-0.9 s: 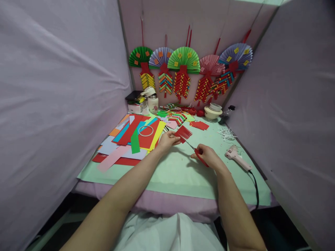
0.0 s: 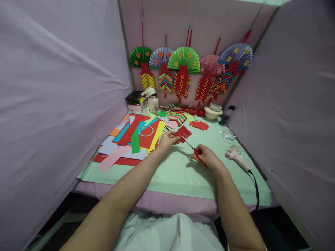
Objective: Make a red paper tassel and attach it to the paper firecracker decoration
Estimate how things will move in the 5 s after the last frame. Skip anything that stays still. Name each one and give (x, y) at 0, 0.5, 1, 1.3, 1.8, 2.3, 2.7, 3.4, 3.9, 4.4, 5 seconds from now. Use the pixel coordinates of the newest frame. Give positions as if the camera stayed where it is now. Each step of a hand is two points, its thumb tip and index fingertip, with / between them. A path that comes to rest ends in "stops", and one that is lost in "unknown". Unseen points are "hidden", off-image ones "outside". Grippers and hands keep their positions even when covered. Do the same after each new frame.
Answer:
red fringed paper piece: (183, 134) (184, 135) (186, 137) (186, 137) (186, 137) (187, 137) (188, 139) (186, 137) (179, 131) (183, 133) (183, 134)
left hand: (182, 138)/(178, 136) (183, 139)/(179, 136) (184, 141)/(179, 137) (184, 141)/(180, 137) (181, 137)/(181, 138) (182, 138)/(182, 139) (184, 140)/(184, 140) (181, 138)/(182, 138) (178, 135)/(176, 134) (182, 138)/(180, 136) (182, 138)/(179, 137)

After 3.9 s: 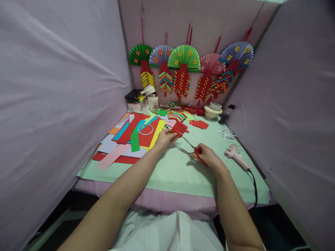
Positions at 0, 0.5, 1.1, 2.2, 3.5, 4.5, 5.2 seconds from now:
red fringed paper piece: (179, 129) (183, 132) (183, 132) (185, 135) (187, 137) (176, 129) (180, 130)
left hand: (178, 134)/(176, 133) (182, 136)/(179, 135) (182, 137)/(179, 135) (184, 140)/(182, 138) (184, 138)/(184, 140) (175, 132)/(174, 132) (181, 135)/(178, 133)

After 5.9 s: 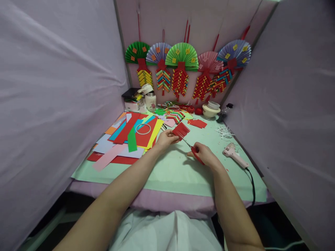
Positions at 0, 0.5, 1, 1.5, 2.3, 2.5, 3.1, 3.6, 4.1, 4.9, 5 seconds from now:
red fringed paper piece: (181, 131) (181, 132) (183, 134) (185, 134) (187, 136) (187, 136) (181, 130) (178, 127) (181, 131) stops
left hand: (181, 137)/(177, 134) (179, 136)/(179, 137) (181, 139)/(182, 139) (179, 136)/(180, 137) (182, 139)/(182, 140) (182, 139)/(182, 140) (177, 133)/(177, 134) (175, 131)/(173, 131) (178, 134)/(176, 133) stops

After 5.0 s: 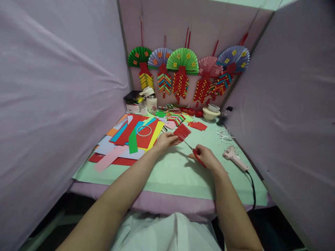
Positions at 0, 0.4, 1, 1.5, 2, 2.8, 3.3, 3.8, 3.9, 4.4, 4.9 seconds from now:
left hand: (179, 137)/(179, 138) (179, 138)/(179, 138) (182, 141)/(182, 141) (180, 138)/(180, 138) (182, 140)/(181, 141) (181, 138)/(181, 139) (174, 132)/(173, 133) (176, 134)/(174, 133) (177, 135)/(175, 134) (178, 136)/(176, 135) (178, 136)/(178, 136)

